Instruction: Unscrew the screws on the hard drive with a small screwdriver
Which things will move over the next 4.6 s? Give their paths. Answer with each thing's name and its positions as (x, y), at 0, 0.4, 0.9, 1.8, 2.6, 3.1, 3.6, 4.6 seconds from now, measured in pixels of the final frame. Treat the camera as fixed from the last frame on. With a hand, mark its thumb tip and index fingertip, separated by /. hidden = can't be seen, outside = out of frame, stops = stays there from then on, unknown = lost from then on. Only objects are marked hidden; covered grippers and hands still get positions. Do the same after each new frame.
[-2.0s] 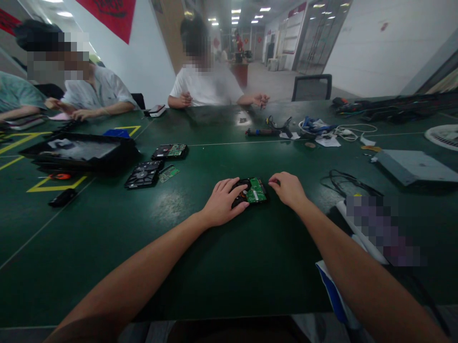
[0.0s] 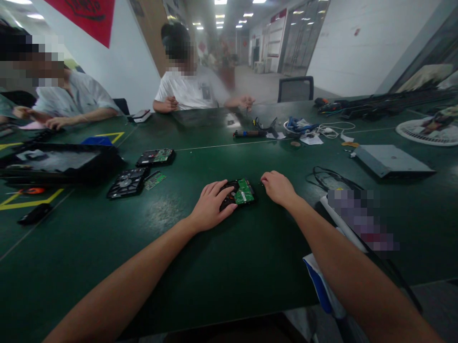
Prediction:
black hard drive with green circuit board: (236, 193) (236, 193) (236, 194) (236, 198) (241, 211) stops
small yellow and black screwdriver: hidden hidden hidden hidden (266, 185) (261, 189) (270, 187) (266, 168)
left hand: (235, 205)/(235, 188) (235, 205)/(235, 188) (235, 206)/(235, 187) (240, 204)/(229, 187) (224, 195)/(230, 187) stops
right hand: (264, 180)/(262, 182) (261, 182)/(261, 183) (260, 182)/(260, 184) (263, 180)/(265, 183) (255, 187)/(255, 190) (252, 192)/(253, 193) (265, 174)/(260, 169) (261, 173)/(271, 151)

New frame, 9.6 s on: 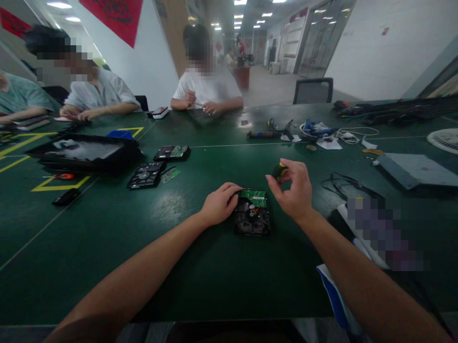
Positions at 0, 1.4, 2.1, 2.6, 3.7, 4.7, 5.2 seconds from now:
left hand: (237, 196)/(244, 190) (240, 238)/(245, 189) (247, 232)/(246, 187) stops

